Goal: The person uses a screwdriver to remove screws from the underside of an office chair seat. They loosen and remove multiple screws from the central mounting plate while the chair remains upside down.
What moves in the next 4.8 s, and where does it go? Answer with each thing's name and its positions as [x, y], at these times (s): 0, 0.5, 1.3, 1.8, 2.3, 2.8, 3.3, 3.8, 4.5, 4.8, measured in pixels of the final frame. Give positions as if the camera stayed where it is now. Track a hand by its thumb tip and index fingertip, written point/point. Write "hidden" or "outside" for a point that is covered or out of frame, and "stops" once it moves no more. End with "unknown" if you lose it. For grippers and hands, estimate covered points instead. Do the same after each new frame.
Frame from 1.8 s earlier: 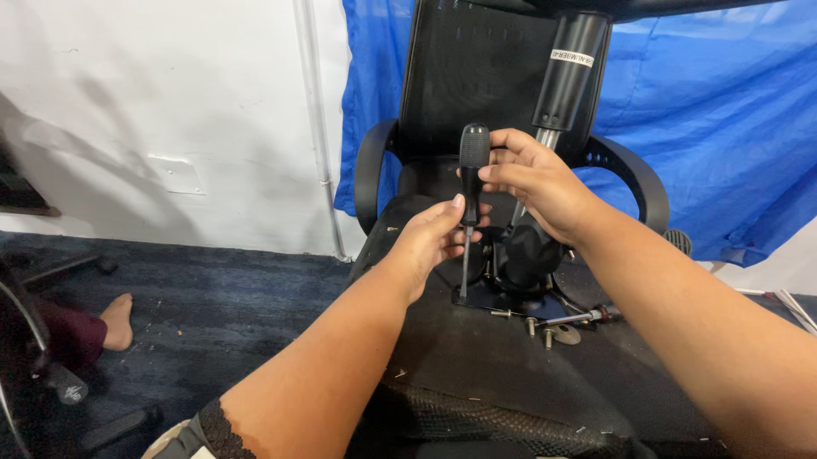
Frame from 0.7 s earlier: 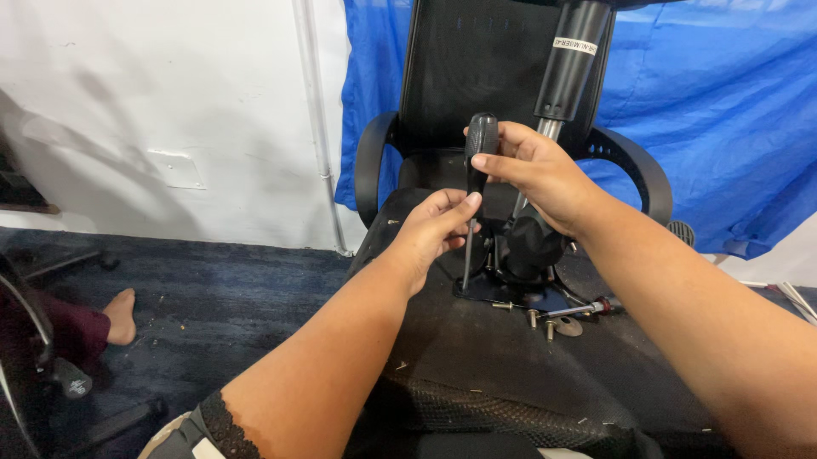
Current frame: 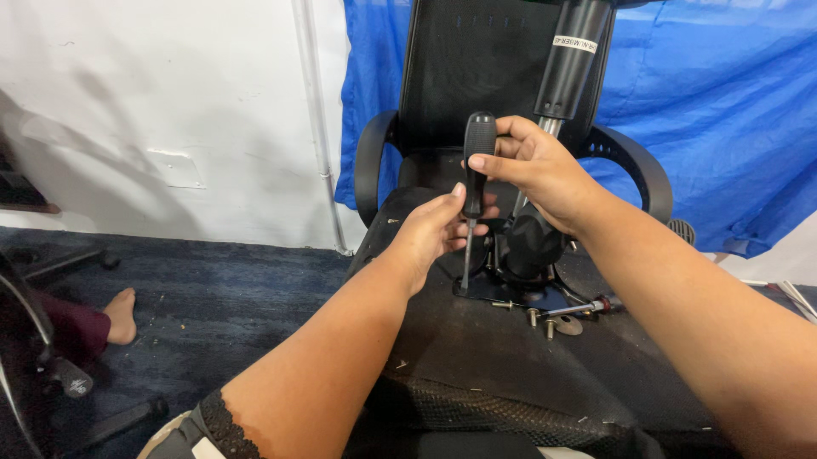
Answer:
left hand: [462, 185]/[490, 202] [470, 190]/[479, 206] [472, 190]/[488, 203] [466, 186]/[488, 204] [460, 185]/[487, 199] [465, 189]/[490, 200] [485, 200]/[478, 203] [468, 187]/[485, 206] [491, 290]/[490, 281] [485, 290]/[474, 269]
right hand: [474, 161]/[473, 134] [475, 158]/[471, 140] [476, 159]/[463, 141] [484, 158]/[469, 147] [488, 150]/[479, 146] [488, 150]/[478, 141] [486, 148]/[476, 139] [474, 161]/[469, 142] [490, 149]/[490, 135] [490, 150]/[490, 136]

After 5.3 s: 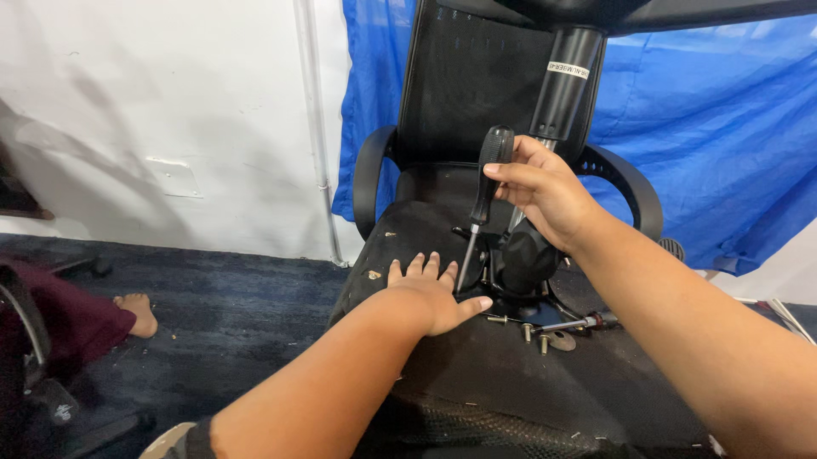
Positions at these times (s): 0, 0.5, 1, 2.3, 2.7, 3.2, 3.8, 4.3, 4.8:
black-handled screwdriver: [483, 207] [478, 204] [468, 196] [437, 194] stops
left hand: [489, 300]/[451, 263] [451, 285]/[404, 245] [400, 290]/[394, 270] [391, 270]/[392, 261] stops
right hand: [490, 167]/[493, 154] [492, 166]/[495, 151] [497, 162]/[495, 152] [461, 162]/[467, 149] [463, 154]/[467, 147] [466, 146]/[468, 147] [463, 140]/[471, 155] [465, 155]/[456, 148] [463, 150]/[473, 147]

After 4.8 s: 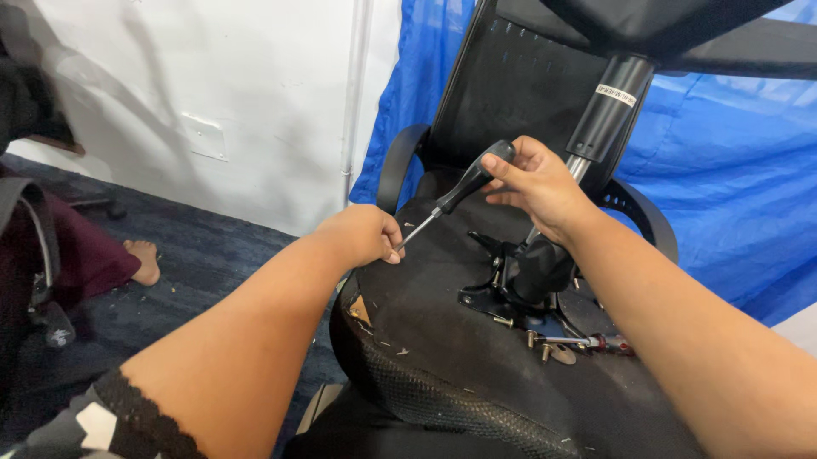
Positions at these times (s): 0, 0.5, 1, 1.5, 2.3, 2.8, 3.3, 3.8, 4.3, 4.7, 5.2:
left hand: [395, 262]/[398, 254] [397, 262]/[396, 251] [394, 263]/[389, 251] [389, 258]/[392, 248] [393, 266]/[393, 253] [389, 260]/[392, 252] [389, 261]/[393, 251] [389, 263]/[391, 257] [385, 266]/[388, 261] stops
right hand: [487, 159]/[495, 158] [487, 156]/[488, 153] [487, 162]/[486, 145] [493, 150]/[495, 143] [505, 150]/[500, 140] [498, 151]/[500, 153] [496, 151]/[501, 154] [495, 155]/[498, 156] [492, 160]/[497, 159] [489, 165]/[496, 155] [485, 166]/[494, 162]

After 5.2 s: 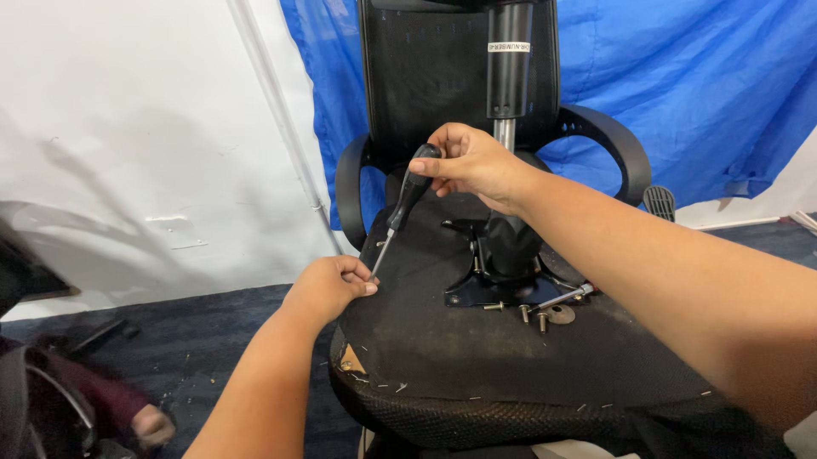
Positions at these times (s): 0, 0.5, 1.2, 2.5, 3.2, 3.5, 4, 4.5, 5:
right hand: [414, 164]/[425, 153] [414, 167]/[423, 154] [415, 166]/[420, 153] [414, 166]/[425, 151] [413, 167]/[432, 163] [413, 167]/[432, 165] [416, 166]/[422, 158] [429, 162]/[416, 134] [428, 151]/[427, 138]

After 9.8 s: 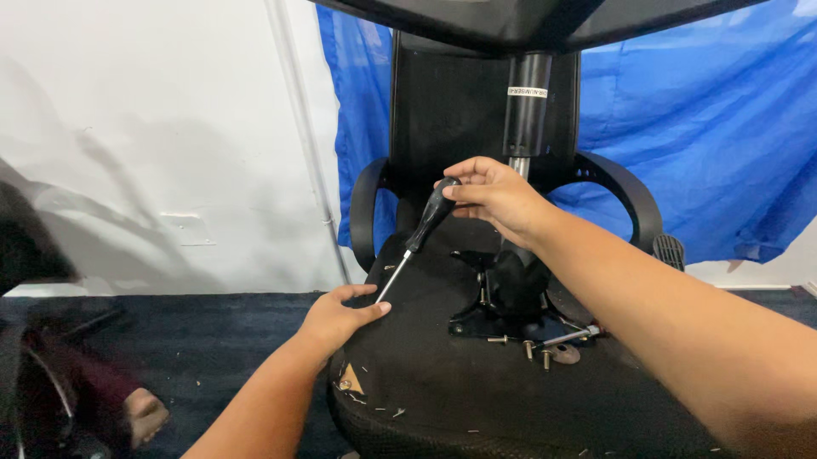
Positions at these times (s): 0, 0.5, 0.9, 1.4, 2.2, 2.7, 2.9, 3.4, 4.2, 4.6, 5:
black-handled screwdriver: [420, 236] [418, 238] [416, 239] [422, 241] [450, 270] [458, 275] stops
left hand: [386, 309]/[376, 293] [385, 309]/[385, 312] [385, 308]/[385, 313] [393, 311]/[390, 319] [392, 307]/[391, 304] [398, 303]/[400, 299] [398, 306]/[400, 301] [400, 306]/[403, 300] [396, 304]/[398, 298] [392, 302]/[393, 297] [393, 297]/[396, 290]
right hand: [450, 190]/[446, 174] [445, 190]/[444, 176] [438, 189]/[441, 178] [444, 192]/[447, 181] [479, 233]/[475, 238] [591, 209]/[598, 212] [621, 206]/[626, 198] [627, 222]/[647, 198] [635, 224]/[652, 233] [648, 234]/[658, 239] [682, 245]/[692, 255]

